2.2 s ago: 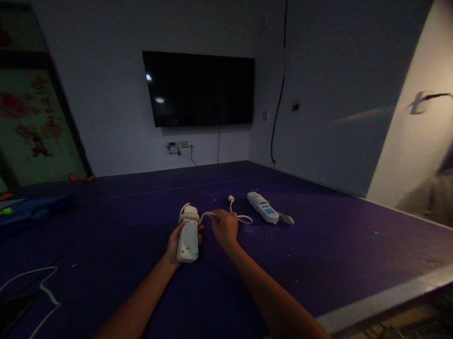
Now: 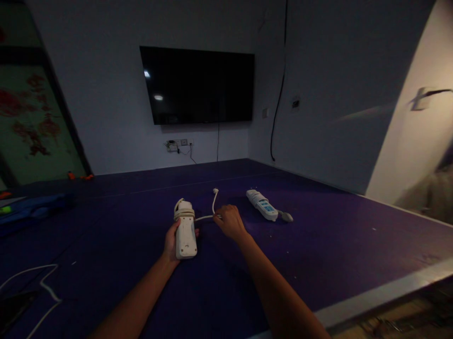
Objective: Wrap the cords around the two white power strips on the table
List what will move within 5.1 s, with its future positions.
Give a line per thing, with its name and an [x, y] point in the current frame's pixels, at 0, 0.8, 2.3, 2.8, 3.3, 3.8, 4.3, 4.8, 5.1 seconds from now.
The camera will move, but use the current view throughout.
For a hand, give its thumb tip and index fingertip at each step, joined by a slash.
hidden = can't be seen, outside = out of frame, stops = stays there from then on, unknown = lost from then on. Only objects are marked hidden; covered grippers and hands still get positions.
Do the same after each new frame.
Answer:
left hand: [182, 221]/[192, 218] [188, 223]/[200, 224] [188, 222]/[199, 222] [183, 221]/[193, 219] [185, 220]/[197, 217] [190, 221]/[197, 219] [183, 221]/[194, 218] [184, 222]/[193, 217] [176, 221]/[183, 213]
right hand: [214, 216]/[215, 218] [205, 223]/[199, 217] [204, 224]/[200, 220] [204, 224]/[204, 223] [204, 219]/[208, 220] [209, 211]/[212, 214] [208, 211]/[212, 215] [209, 209]/[213, 213] [202, 217]/[210, 224]

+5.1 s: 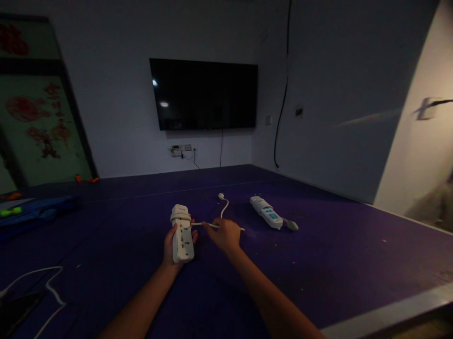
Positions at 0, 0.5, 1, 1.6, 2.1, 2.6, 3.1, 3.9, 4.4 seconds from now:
white power strip with white cord: [182, 234] [180, 234] [183, 234] [189, 237] [189, 239] [190, 234] [196, 235] [196, 237] [191, 234]
left hand: [180, 227]/[187, 218] [178, 226]/[186, 218] [181, 226]/[188, 219] [189, 228]/[197, 228] [187, 226]/[199, 227] [187, 225]/[194, 222] [195, 229]/[198, 226] [191, 228]/[202, 226] [190, 225]/[199, 224]
right hand: [206, 222]/[213, 230] [201, 229]/[210, 243] [212, 229]/[207, 230] [202, 233]/[198, 229] [201, 235]/[204, 232] [203, 226]/[210, 217] [202, 225]/[209, 216] [222, 213]/[219, 210] [219, 211]/[217, 209]

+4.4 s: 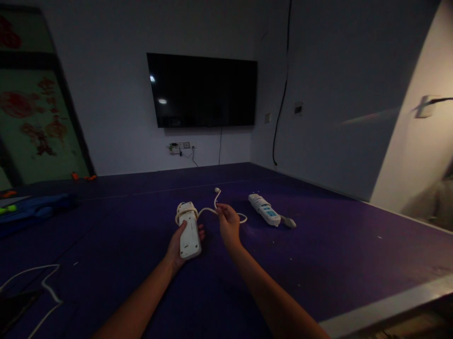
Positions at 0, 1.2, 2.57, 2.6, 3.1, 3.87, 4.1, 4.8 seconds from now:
white power strip with white cord: [189, 232] [183, 232] [189, 233] [189, 233] [191, 236] [186, 237] [180, 236] [192, 236]
left hand: [188, 222]/[197, 221] [180, 224]/[189, 222] [188, 227]/[200, 226] [188, 227]/[200, 226] [190, 228]/[202, 230] [175, 223]/[191, 224] [171, 222]/[190, 223] [184, 222]/[198, 224]
right hand: [218, 208]/[215, 207] [203, 225]/[215, 235] [207, 225]/[201, 221] [207, 226]/[201, 224] [211, 228]/[206, 228] [206, 228]/[208, 229] [205, 230]/[208, 230] [218, 212]/[220, 214]

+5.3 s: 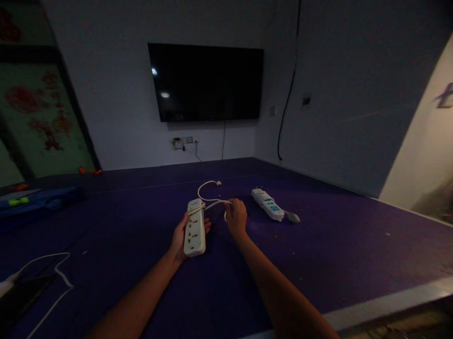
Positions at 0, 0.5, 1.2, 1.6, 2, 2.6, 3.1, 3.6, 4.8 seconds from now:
white power strip with white cord: [195, 229] [191, 228] [198, 233] [195, 234] [192, 232] [196, 230] [194, 228] [201, 239] [195, 233]
left hand: [189, 215]/[201, 214] [185, 213]/[198, 213] [195, 217]/[210, 223] [191, 217]/[208, 222] [188, 217]/[203, 222] [196, 217]/[205, 221] [190, 218]/[201, 214] [199, 228]/[214, 226] [193, 222]/[206, 219]
right hand: [225, 202]/[226, 204] [227, 204]/[227, 212] [213, 218]/[207, 207] [213, 218]/[212, 219] [201, 225]/[203, 216] [203, 215]/[216, 207] [217, 205]/[217, 204] [226, 209]/[222, 207] [235, 214]/[233, 206]

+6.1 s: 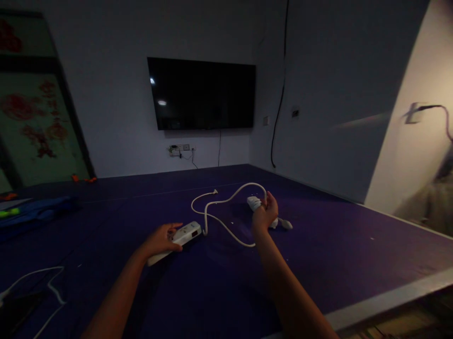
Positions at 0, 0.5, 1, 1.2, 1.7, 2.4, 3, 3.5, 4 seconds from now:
white power strip with white cord: [176, 241] [163, 236] [160, 243] [168, 236] [154, 244] [157, 244] [158, 244] [157, 246] [167, 235]
left hand: [181, 250]/[182, 225] [173, 243]/[171, 225] [173, 242]/[166, 229] [197, 201]/[180, 177] [196, 174]/[197, 179] [151, 162]/[156, 168] [215, 182]/[198, 175] [192, 169]/[185, 173] [155, 160]/[151, 170]
right hand: [263, 202]/[268, 192] [240, 168]/[235, 163] [229, 169]/[220, 164] [220, 172]/[209, 167] [204, 180]/[195, 170] [198, 188]/[195, 192] [213, 162]/[205, 165] [209, 169]/[207, 159] [180, 219]/[182, 213]

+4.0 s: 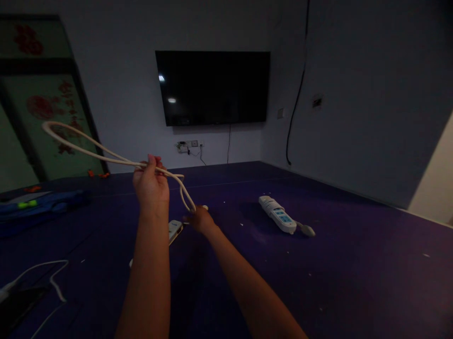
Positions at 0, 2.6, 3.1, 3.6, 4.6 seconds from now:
white power strip with white cord: [168, 236] [213, 236] [214, 235] [209, 240] [207, 244]
left hand: [153, 152]/[149, 164] [172, 176]/[170, 188] [199, 202]/[194, 201] [199, 187]/[191, 192] [201, 182]/[196, 183]
right hand: [184, 219]/[187, 212] [240, 170]/[241, 178] [232, 164]/[230, 163] unknown

